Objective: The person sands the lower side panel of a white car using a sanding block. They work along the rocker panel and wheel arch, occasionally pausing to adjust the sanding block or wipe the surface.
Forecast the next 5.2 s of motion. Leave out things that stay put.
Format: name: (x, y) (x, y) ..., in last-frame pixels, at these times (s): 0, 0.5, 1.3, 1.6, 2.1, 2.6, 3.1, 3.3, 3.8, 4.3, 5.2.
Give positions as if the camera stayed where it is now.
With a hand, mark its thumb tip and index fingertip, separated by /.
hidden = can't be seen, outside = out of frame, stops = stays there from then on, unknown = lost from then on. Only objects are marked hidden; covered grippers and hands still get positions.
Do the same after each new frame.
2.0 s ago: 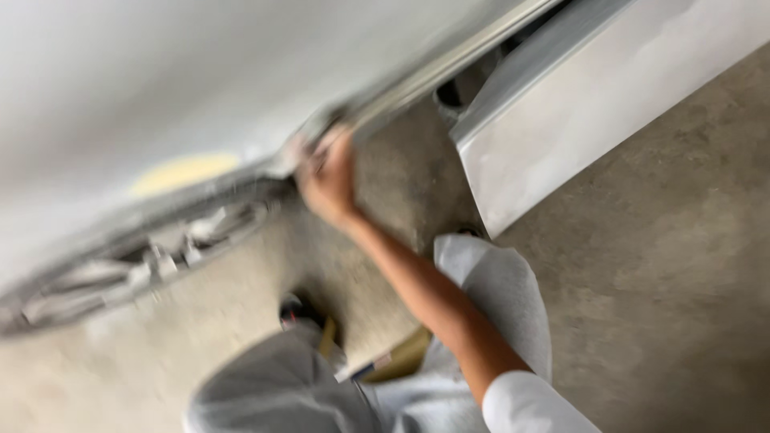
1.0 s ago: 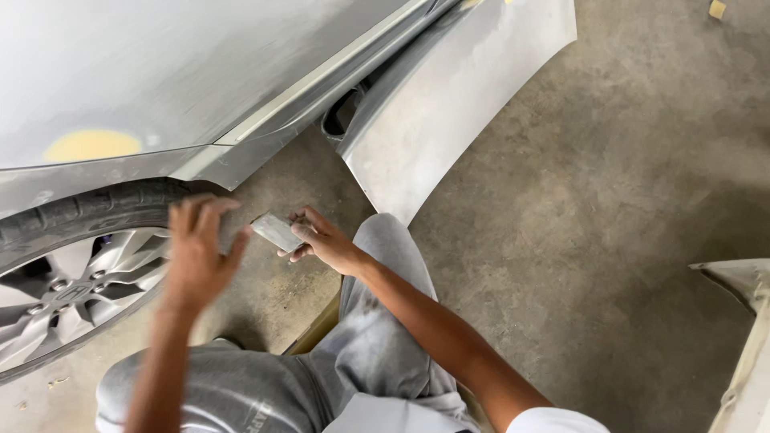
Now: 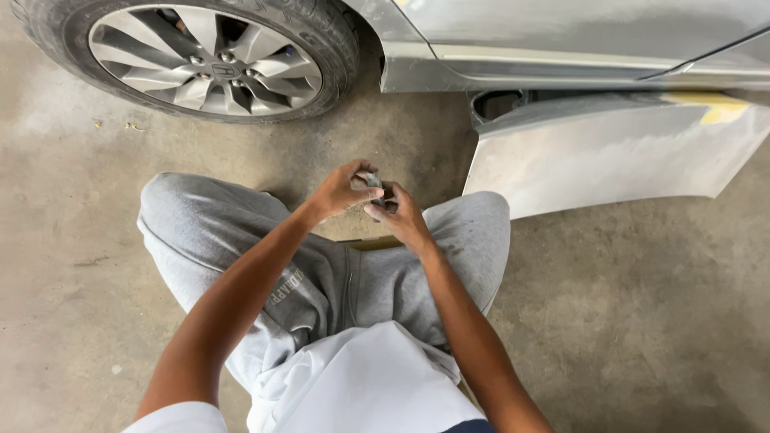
gray sanding block: (375, 188) (379, 178) (377, 184) (371, 178) (348, 148) (353, 142) (347, 143) (340, 137) (373, 180) (363, 183) (351, 165)
left hand: (383, 194)/(378, 168) (383, 182)/(372, 157) (374, 182)/(372, 167) (363, 177)/(362, 163) (343, 150)/(340, 146) (348, 144)/(344, 138) (342, 144)/(340, 139) (335, 137)/(332, 133) (373, 179)/(367, 166) (359, 183)/(362, 168) (363, 183)/(350, 144)
right hand: (364, 205)/(372, 186) (377, 187)/(379, 171) (390, 186)/(371, 174) (390, 169)/(374, 166) (405, 64)/(417, 49) (382, 84)/(414, 48) (366, 98)/(380, 57) (347, 110)/(339, 92) (361, 209)/(373, 154) (352, 205)/(369, 155) (364, 194)/(375, 157)

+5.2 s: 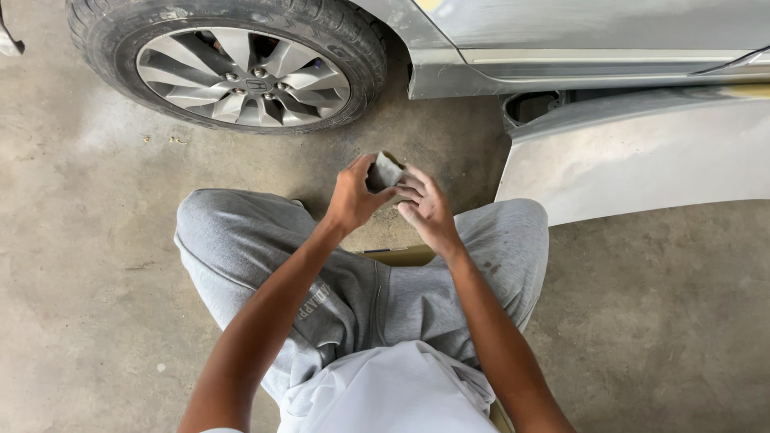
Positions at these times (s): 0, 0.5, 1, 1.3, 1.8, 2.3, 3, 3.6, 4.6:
gray sanding block: (385, 176) (409, 184) (417, 177) (416, 172) (446, 176) (445, 154) (467, 60) (494, 66) (559, 56)
left hand: (397, 194)/(384, 154) (404, 193)/(403, 167) (400, 206)/(403, 170) (405, 189)/(412, 158) (434, 197)/(467, 155) (433, 178)/(460, 138) (386, 39)/(359, 8) (389, 39)/(369, 17) (401, 49)/(365, 14)
right hand: (398, 206)/(409, 167) (423, 184)/(422, 171) (432, 180)/(428, 175) (430, 174)/(434, 172) (454, 174)/(454, 173) (459, 159)/(455, 157) (480, 55)/(484, 73) (502, 58)/(501, 74) (549, 47)/(548, 55)

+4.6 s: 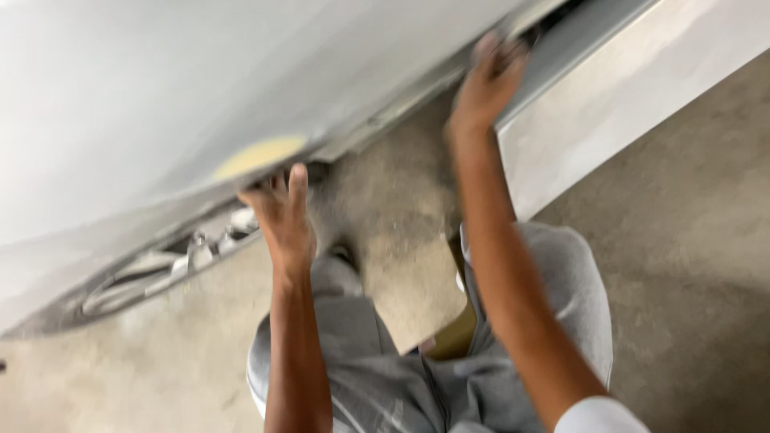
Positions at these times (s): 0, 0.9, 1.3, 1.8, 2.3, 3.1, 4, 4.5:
gray sanding block: (493, 46) (484, 52) (491, 40) (487, 41) (473, 58) (488, 38) (507, 19) (429, 88)
left hand: (306, 170)/(247, 155) (324, 167)/(268, 152) (320, 185)/(255, 152) (319, 188)/(256, 146) (323, 183)/(264, 145) (335, 183)/(276, 151) (341, 155)/(276, 130) (338, 171)/(318, 148)
right hand: (474, 45)/(479, 49) (455, 51)/(465, 51) (473, 33)/(478, 41) (471, 38)/(478, 43) (462, 38)/(471, 34) (467, 34)/(474, 32) outside (432, 66)/(441, 75)

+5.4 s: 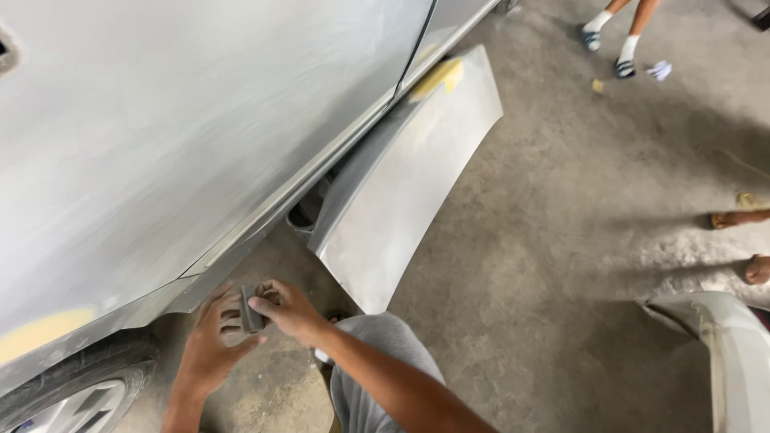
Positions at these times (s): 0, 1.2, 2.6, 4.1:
gray sanding block: (251, 308) (254, 294) (135, 242) (87, 294)
left hand: (262, 333)/(230, 293) (271, 313)/(236, 282) (154, 258)/(192, 236) (130, 302)/(137, 283)
right hand: (242, 299)/(246, 291) (263, 290)/(260, 284) (261, 366)/(248, 342) (248, 380)/(245, 362)

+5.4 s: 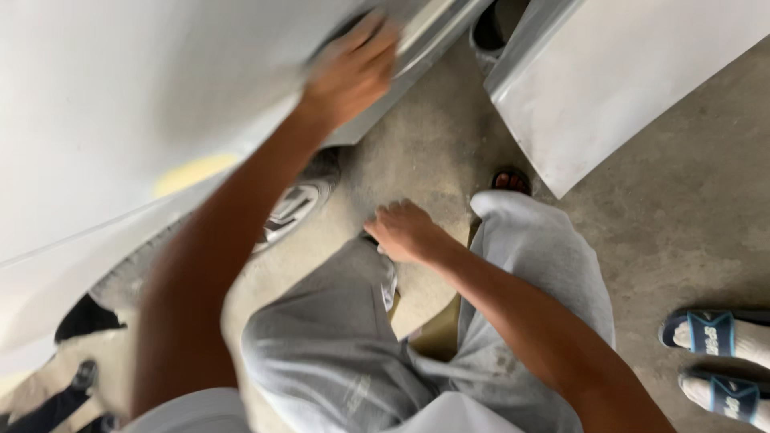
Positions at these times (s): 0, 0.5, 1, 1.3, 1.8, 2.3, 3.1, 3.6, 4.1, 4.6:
gray sanding block: (346, 37) (287, 152) (359, 175) (359, 174) outside (332, 38) (292, 104) (306, 46) (353, 19) (295, 61)
left hand: (369, 54)/(381, 37) (286, 168)/(295, 151) (362, 201)/(365, 176) (360, 202)/(365, 174) outside (340, 67)/(363, 56) (295, 109)/(311, 104) (307, 95)/(329, 75) (370, 49)/(390, 29) (312, 77)/(334, 61)
right hand: (385, 246)/(385, 229) (418, 220)/(410, 199) (437, 226)/(435, 207) (422, 229)/(421, 208) (402, 235)/(397, 222) (385, 254)/(384, 242) (376, 252)/(372, 233) (720, 325)/(687, 330) (395, 211)/(385, 185) (401, 229)/(403, 209)

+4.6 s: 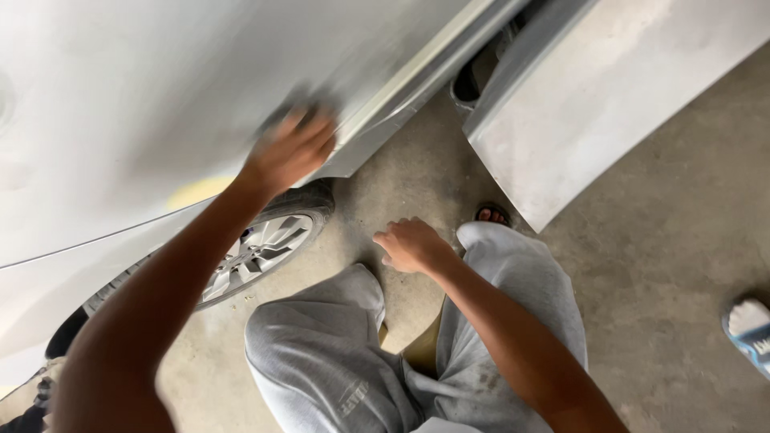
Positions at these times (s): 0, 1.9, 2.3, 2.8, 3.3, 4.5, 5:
gray sanding block: (295, 113) (310, 66) (282, 127) (290, 138) (272, 151) hidden hidden
left hand: (309, 126)/(328, 114) (329, 112)/(347, 96) (298, 144)/(314, 138) (314, 153)/(323, 139) (296, 169)/(307, 154) (373, 101)/(385, 81) unknown
right hand: (385, 262)/(388, 244) (377, 269)/(381, 255) (374, 267)/(374, 256) (364, 266)/(370, 264) (372, 266)/(378, 266) (372, 276)/(373, 266) (372, 276)/(373, 266)

